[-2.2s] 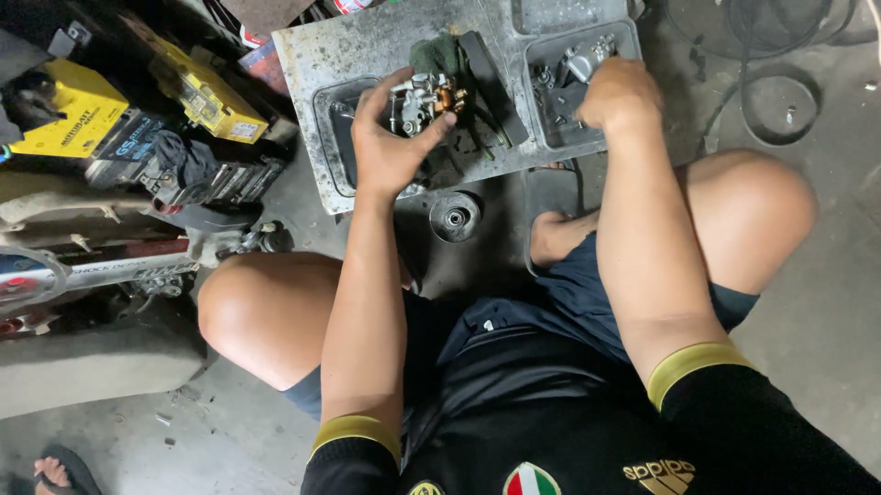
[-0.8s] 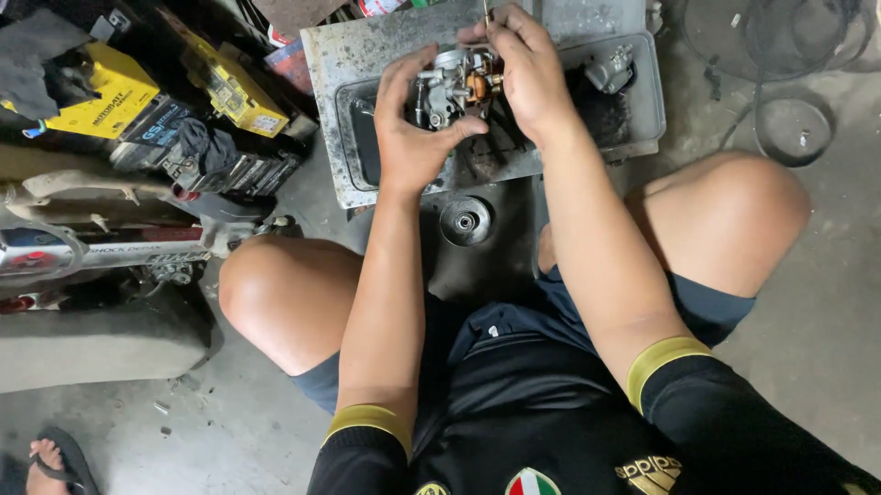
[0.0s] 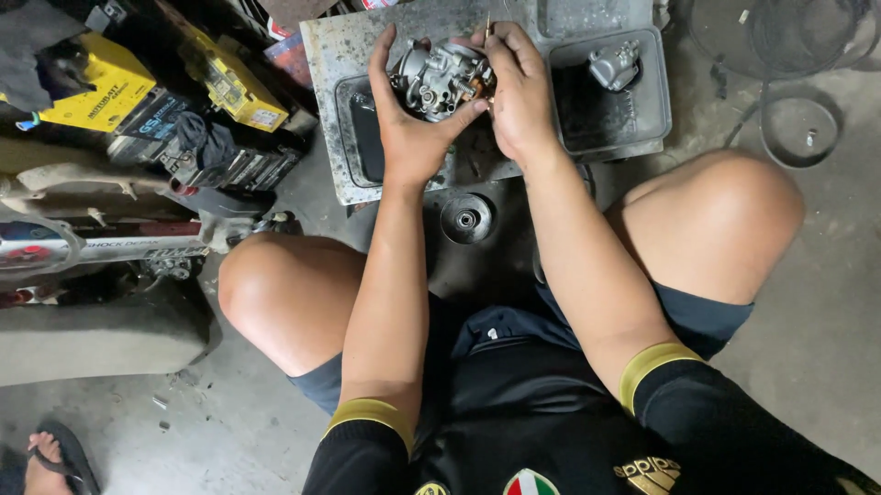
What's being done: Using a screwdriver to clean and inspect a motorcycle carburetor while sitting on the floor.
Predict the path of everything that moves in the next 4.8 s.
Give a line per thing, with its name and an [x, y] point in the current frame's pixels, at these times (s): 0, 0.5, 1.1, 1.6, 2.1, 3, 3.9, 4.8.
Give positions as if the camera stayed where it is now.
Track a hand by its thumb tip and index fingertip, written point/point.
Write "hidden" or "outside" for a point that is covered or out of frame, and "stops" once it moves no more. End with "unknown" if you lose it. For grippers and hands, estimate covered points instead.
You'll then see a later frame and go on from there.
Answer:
silver metal carburetor: [442, 80] [417, 80] [433, 83] [438, 83] [438, 81] [436, 80] [432, 79] [424, 78]
small brass needle screw: [489, 26] [466, 90] [456, 102] [459, 107] hidden hidden hidden hidden
left hand: [483, 109]/[393, 32] [460, 104]/[363, 29] [468, 110]/[377, 29] [475, 110]/[384, 30] [469, 106]/[383, 35] [481, 99]/[375, 38] [480, 111]/[358, 29] [484, 113]/[353, 32]
right hand: [491, 43]/[479, 37] [488, 89]/[486, 74] [474, 111]/[465, 93] [475, 113]/[471, 96] [475, 109]/[478, 104] [490, 56]/[490, 24] [484, 54]/[462, 41] [498, 37]/[479, 31]

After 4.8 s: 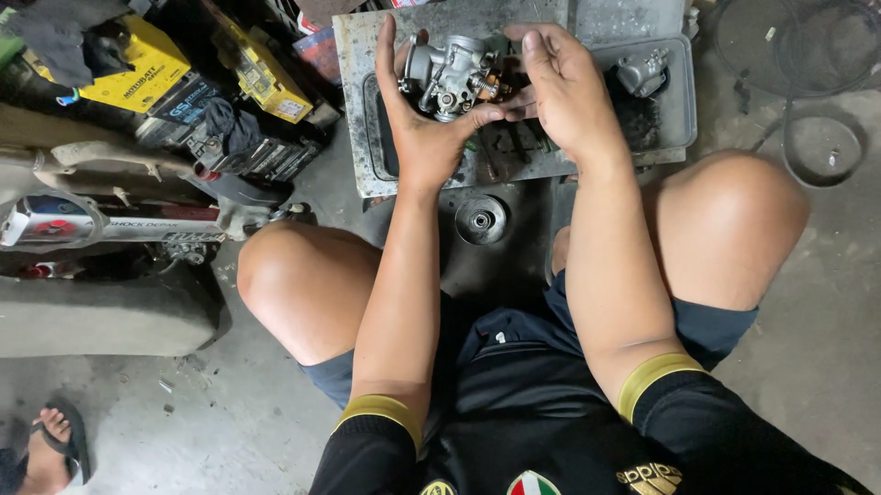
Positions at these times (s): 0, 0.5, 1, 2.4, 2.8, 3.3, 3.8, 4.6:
silver metal carburetor: [453, 76] [439, 73] [428, 74] [484, 107] [495, 113] [495, 110] [492, 108] [487, 109]
red and black screwdriver: hidden hidden hidden [522, 40] [488, 56] [504, 51] [502, 48] [486, 42]
left hand: [508, 114]/[387, 26] [493, 100]/[375, 31] [481, 96]/[363, 31] [516, 154]/[474, 54] [525, 165]/[475, 36] [522, 156]/[460, 29] [522, 153]/[457, 27] [517, 149]/[447, 27]
right hand: [529, 40]/[510, 33] [530, 41]/[523, 34] [492, 123]/[487, 116] [541, 65]/[536, 33] [526, 76]/[516, 61] [574, 28]/[579, 17] [570, 28]/[583, 11] [546, 39]/[542, 49]

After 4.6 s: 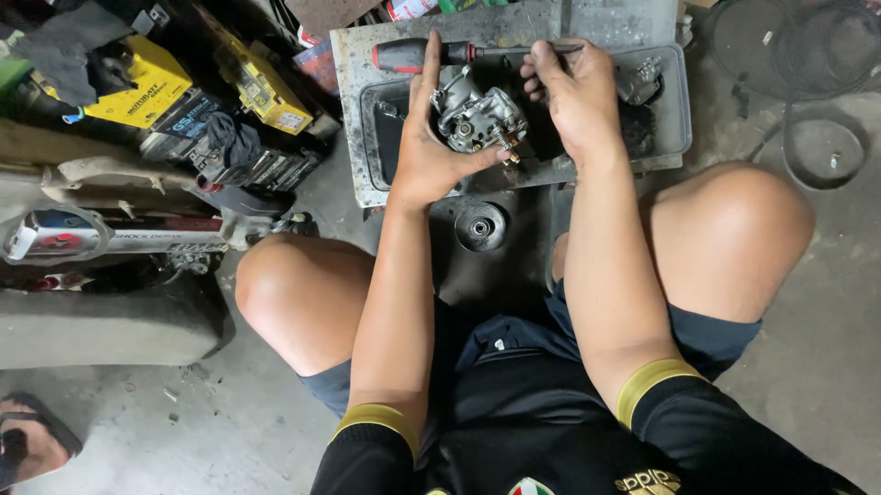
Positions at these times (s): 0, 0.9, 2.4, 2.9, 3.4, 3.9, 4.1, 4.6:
red and black screwdriver: [476, 52] [475, 57] [467, 61] [492, 74] [569, 25] [580, 42] [550, 53] [537, 58]
left hand: [510, 157]/[436, 40] [513, 155]/[460, 48] [501, 148]/[449, 48] [513, 170]/[492, 73] [510, 163]/[486, 84] [512, 152]/[474, 84] [513, 152]/[473, 85] [472, 112]/[455, 77]
right hand: [537, 48]/[533, 57] [523, 60]/[515, 83] [522, 73]/[515, 59] [536, 101]/[503, 57] [554, 36]/outside [590, 32]/outside [551, 53]/[552, 6] [537, 64]/[541, 14]

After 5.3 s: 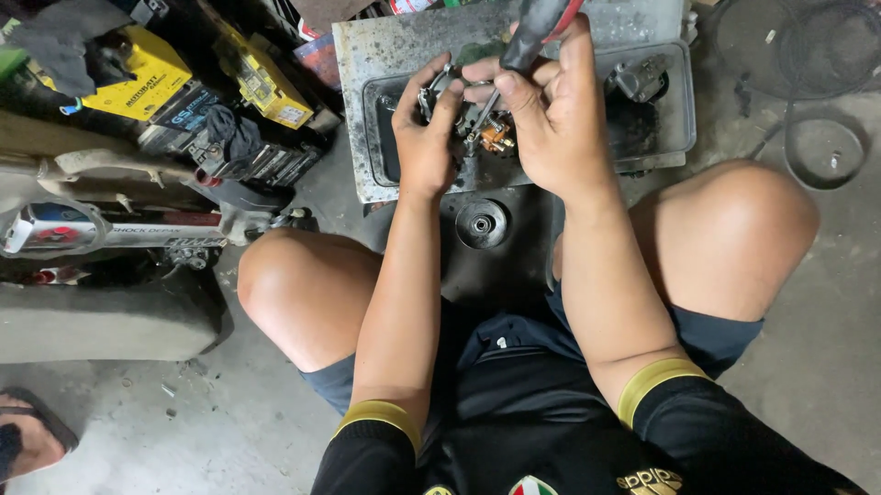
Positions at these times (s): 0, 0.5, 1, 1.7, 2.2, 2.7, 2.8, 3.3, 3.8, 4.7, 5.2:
silver metal carburetor: [464, 117] [459, 112] [455, 110] [453, 108] [452, 107] [451, 101] [452, 102] [449, 103] stops
red and black screwdriver: [512, 65] [504, 71] [499, 76] [492, 81] [489, 82] [491, 71] [488, 72] [481, 68] [468, 61] [468, 68] [474, 77]
left hand: [457, 91]/[447, 61] [450, 87]/[437, 61] [445, 84]/[432, 63] [442, 83]/[429, 63] [441, 81]/[429, 62] [439, 81]/[418, 61] [446, 81]/[422, 63] [439, 79]/[419, 66] [435, 82]/[417, 66] stops
right hand: [498, 79]/[525, 23] [484, 85]/[525, 31] [476, 90]/[524, 24] [466, 98]/[514, 23] [465, 98]/[516, 18] [470, 87]/[508, 15] [465, 94]/[503, 18] [462, 87]/outside [472, 69]/[484, 10] [468, 100]/outside [498, 70]/outside

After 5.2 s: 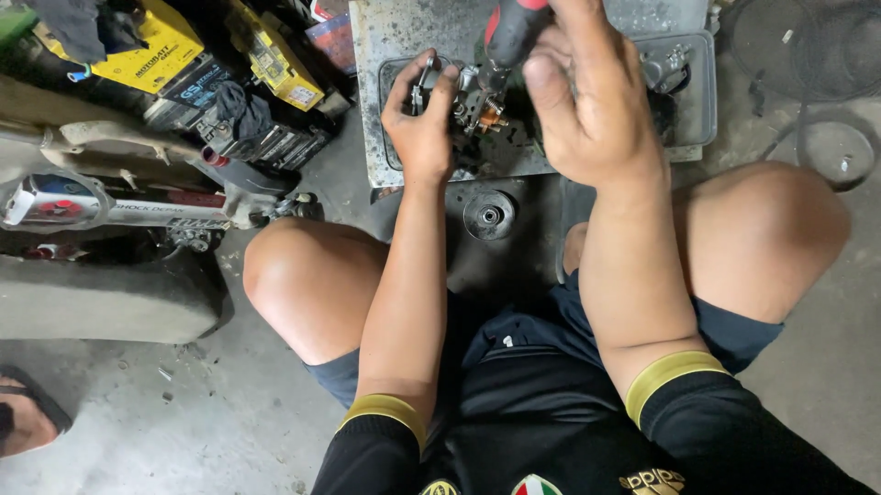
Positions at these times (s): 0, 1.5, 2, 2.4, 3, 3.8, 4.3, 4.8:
red and black screwdriver: [498, 63] [502, 94] [525, 87] [512, 87] [518, 90] [519, 97] [513, 96] [510, 95]
left hand: [451, 76]/[433, 57] [465, 87]/[451, 65] [466, 89]/[453, 61] [463, 87]/[451, 63] [467, 87]/[454, 63] [469, 90]/[452, 69] [461, 88]/[445, 61] [457, 86]/[441, 60]
right hand: [525, 56]/outside [525, 84]/[487, 31] [467, 120]/[553, 43] [532, 92]/[498, 11] [558, 84]/[507, 26] [479, 111]/[519, 63] [480, 114]/[515, 59] [478, 115]/[492, 68]

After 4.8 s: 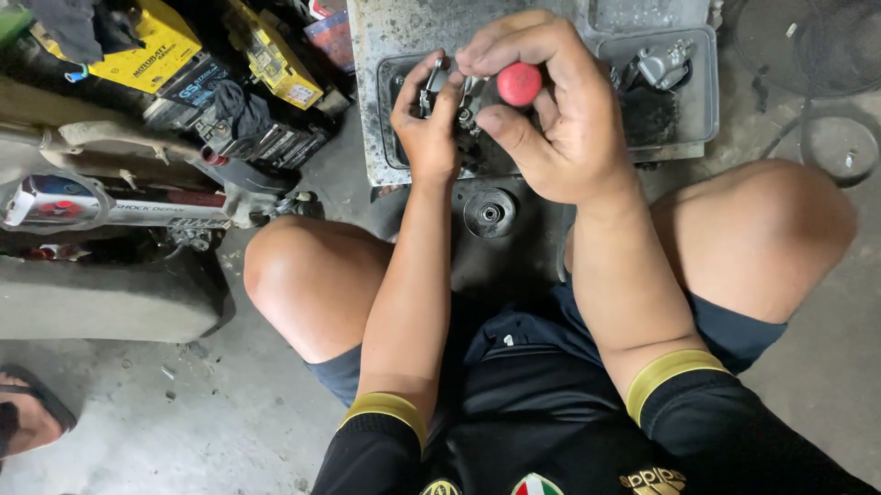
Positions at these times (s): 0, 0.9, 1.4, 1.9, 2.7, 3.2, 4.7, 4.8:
red and black screwdriver: [508, 94] [517, 100] [504, 95] [497, 96] [513, 106] [515, 107] [522, 86] [523, 83]
right hand: [476, 114]/[490, 66] [480, 119]/[526, 61] [505, 95]/[499, 58] [517, 88]/[479, 57] [486, 129]/[524, 66] [536, 105]/[527, 60] [568, 54]/[537, 19] [570, 51]/[541, 12]

